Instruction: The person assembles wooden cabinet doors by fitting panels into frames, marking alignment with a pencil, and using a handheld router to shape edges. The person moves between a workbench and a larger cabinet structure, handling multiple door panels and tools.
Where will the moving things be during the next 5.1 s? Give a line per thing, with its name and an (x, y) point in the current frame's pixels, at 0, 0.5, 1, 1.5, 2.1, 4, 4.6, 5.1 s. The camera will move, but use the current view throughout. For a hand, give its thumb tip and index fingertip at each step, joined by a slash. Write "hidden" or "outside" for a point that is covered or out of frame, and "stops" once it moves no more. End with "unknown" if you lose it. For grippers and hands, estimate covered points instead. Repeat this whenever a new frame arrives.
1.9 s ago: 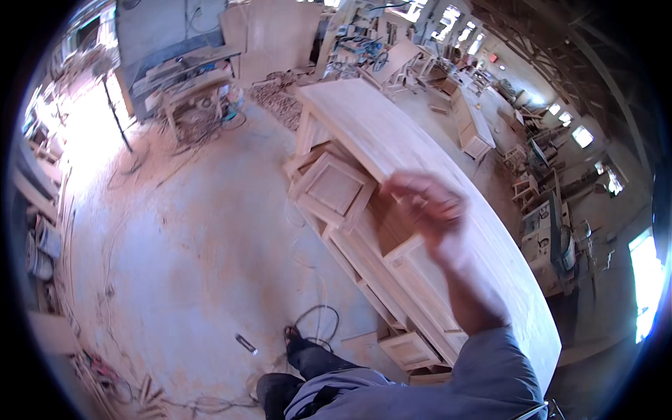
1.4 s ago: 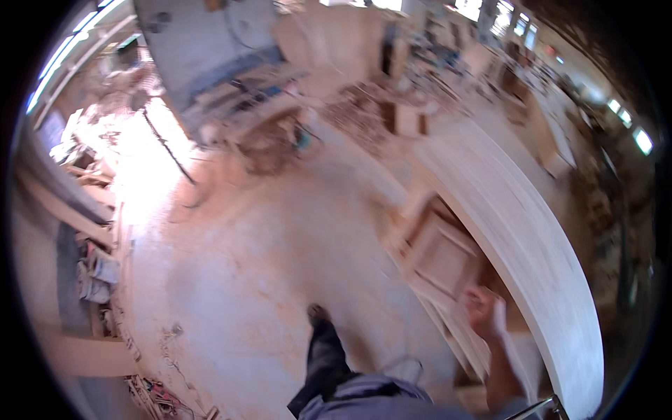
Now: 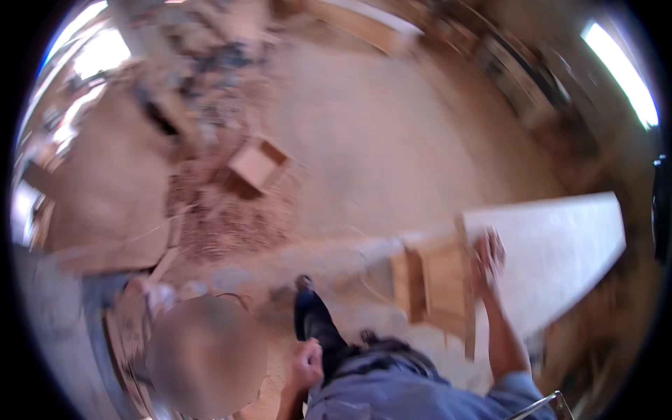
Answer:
left hand: (318, 352)/(316, 344) (269, 299)/(270, 294) (261, 253)/(262, 250) (314, 179)/(315, 175) (401, 115)/(401, 115) (471, 181)/(468, 180) (461, 135)/(458, 135) (484, 182)/(484, 183)
right hand: (478, 255)/(491, 234) (462, 275)/(487, 241) (472, 276)/(488, 242) (513, 226)/(532, 233) (546, 220)/(569, 220) (574, 206)/(586, 212) (447, 134)/(447, 139) (305, 141)/(305, 141)

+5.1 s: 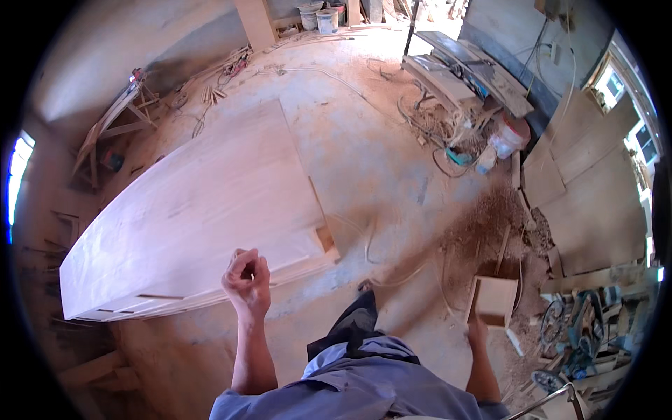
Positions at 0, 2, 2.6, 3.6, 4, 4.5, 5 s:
red pencil: hidden hidden (239, 63) (123, 153) (98, 232) (104, 239) (110, 245)
left hand: (261, 260)/(261, 256) (213, 73)/(223, 73) (202, 139)/(209, 133) (145, 193)/(151, 188) (120, 200)/(125, 201) (125, 202)/(129, 203) (123, 192)/(127, 191)
right hand: (469, 326)/(468, 328) (317, 81)/(321, 85) (234, 65)/(237, 67) (120, 157)/(124, 155) (99, 235)/(102, 233) (112, 261)/(114, 262) (109, 260)/(110, 258)

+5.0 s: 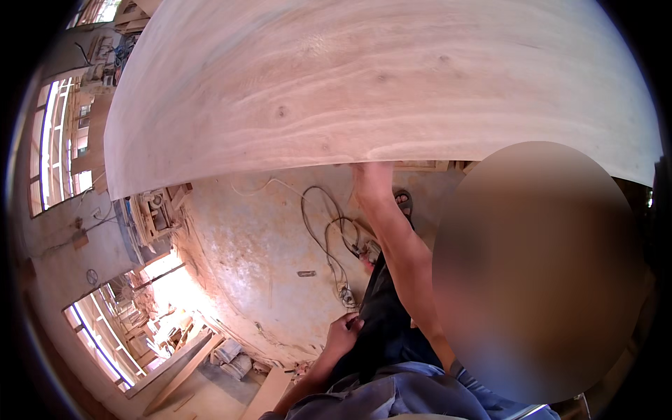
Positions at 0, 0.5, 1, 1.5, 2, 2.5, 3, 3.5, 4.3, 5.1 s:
red pencil: (443, 217) (438, 195) (420, 170) (427, 153) (400, 167) (432, 212) (425, 205) (435, 199) (475, 172) (555, 181)
wooden raised-panel cabinet door: (418, 165) (418, 165) (406, 158) (409, 167) (393, 203) (411, 178) (410, 178) (410, 177) (407, 206) (439, 56)
left hand: (360, 321)/(355, 315) (368, 256)/(367, 253) (365, 148)/(352, 139) (388, 179)/(382, 168) (394, 210)/(384, 205) (411, 212)/(407, 209) (411, 212)/(408, 210) (410, 212)/(407, 210) (392, 256)/(385, 243) (356, 184)/(333, 144)
right hand: (350, 139)/(342, 143) (423, 184)/(420, 185) (415, 170)/(408, 168) (418, 153)/(416, 150) (389, 168)/(388, 166) (421, 210)/(419, 207) (415, 204)/(411, 203) (422, 195)/(419, 193) (468, 168)/(465, 165) (546, 158)/(537, 155)

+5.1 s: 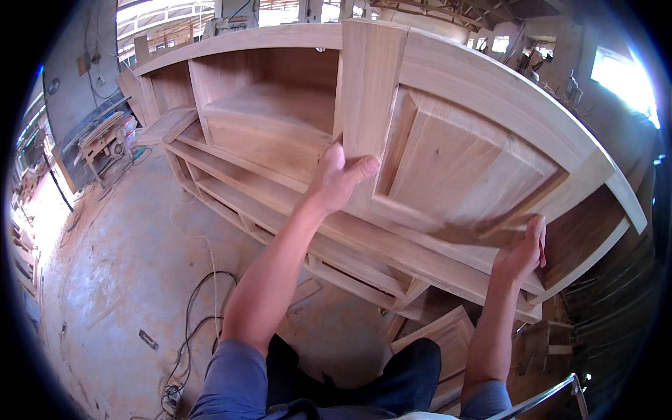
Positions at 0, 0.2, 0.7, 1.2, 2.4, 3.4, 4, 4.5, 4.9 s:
red pencil: (543, 248) (523, 231) (509, 213) (495, 221) (460, 402) (473, 392) (468, 389) (465, 392) (510, 380)
wooden raised-panel cabinet door: (462, 155) (454, 158) (441, 156) (425, 158) (414, 228) stops
wooden raised-panel cabinet door: (443, 352) (443, 352) (443, 352) (443, 352) (445, 356) (447, 368) (447, 366) (447, 365) (443, 375)
left hand: (378, 163)/(367, 148) (385, 156)/(365, 136) (369, 174)/(335, 139) (349, 194)/(322, 162) (422, 328)/(425, 311) (470, 305)/(469, 318) (469, 304)/(468, 316) (468, 304)/(468, 315) (462, 314)/(463, 324)
right hand: (535, 221)/(526, 227) (519, 207)/(510, 216) (501, 188)/(495, 204) (489, 206)/(482, 211) (462, 391)/(461, 392) (473, 388)/(471, 378) (463, 375)/(459, 376) (460, 379)/(455, 381) (509, 363)/(510, 361)

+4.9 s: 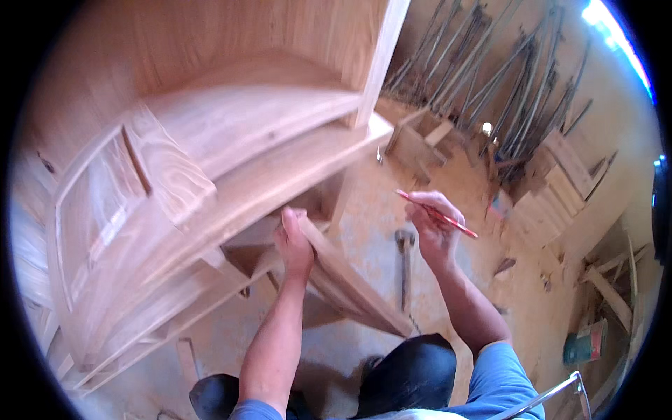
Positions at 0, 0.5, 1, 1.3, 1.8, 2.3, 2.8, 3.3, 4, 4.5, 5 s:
red pencil: (438, 214) (395, 28) (395, 31) (410, 136) (411, 264) (565, 230) (499, 31) outside (402, 55) (402, 80) (407, 93)
wooden raised-panel cabinet door: (352, 283) (337, 280) (331, 282) (330, 284) (336, 283) (463, 212) outside outside (305, 33) (314, 36) (312, 48)
left hand: (284, 206)/(301, 212) (287, 208)/(305, 208) (287, 208)/(308, 208) (288, 208)/(309, 205) (365, 241)/(347, 212) (383, 252)/(367, 237) (182, 12)/(163, 16) (170, 27)/(160, 61) (212, 96)/(166, 106) (211, 91)/(193, 105) (208, 104)/(190, 108)
right hand: (410, 199)/(408, 195) (368, 19)/(367, 9) (382, 18)/(376, 15) (389, 55)/(389, 59) (391, 270)/(400, 252) (553, 206)/(547, 194) outside/(474, 6) outside (372, 40)/(389, 51) (380, 67)/(387, 74) (383, 73)/(393, 79)

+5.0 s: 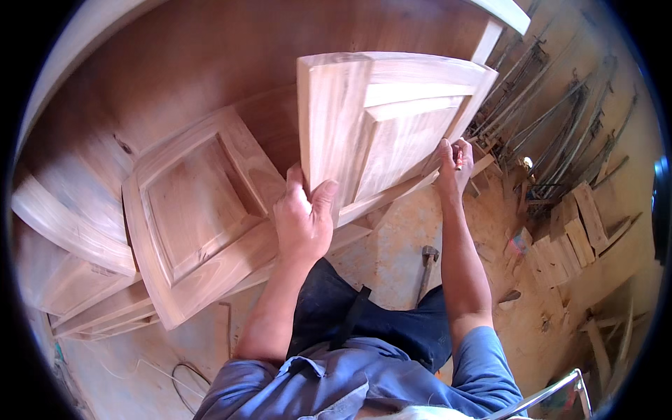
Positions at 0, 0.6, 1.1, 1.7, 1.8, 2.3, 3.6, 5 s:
red pencil: (459, 159) hidden hidden hidden hidden (473, 196) hidden hidden
wooden raised-panel cabinet door: (194, 210) (194, 210) (197, 210) (197, 198) (201, 197) (201, 197) (201, 197) (195, 214)
wooden raised-panel cabinet door: (399, 136) (431, 169) (480, 229) (478, 231) (469, 225) (389, 190) (414, 230) (416, 201)
left hand: (333, 178)/(313, 168) (381, 196)/(350, 179) (259, 286)/(245, 243) (211, 272)/(208, 240) (255, 271)/(228, 229) (346, 265)/(327, 242) (363, 277)/(361, 257) (273, 232)/(287, 222)
right hand: (444, 140)/(451, 143) (475, 201)/(467, 191) (486, 262)/(473, 252) (483, 262)/(471, 253) (485, 253)/(477, 242) (457, 181)/(456, 190) (493, 203)/(479, 189) (457, 189)/(450, 188)

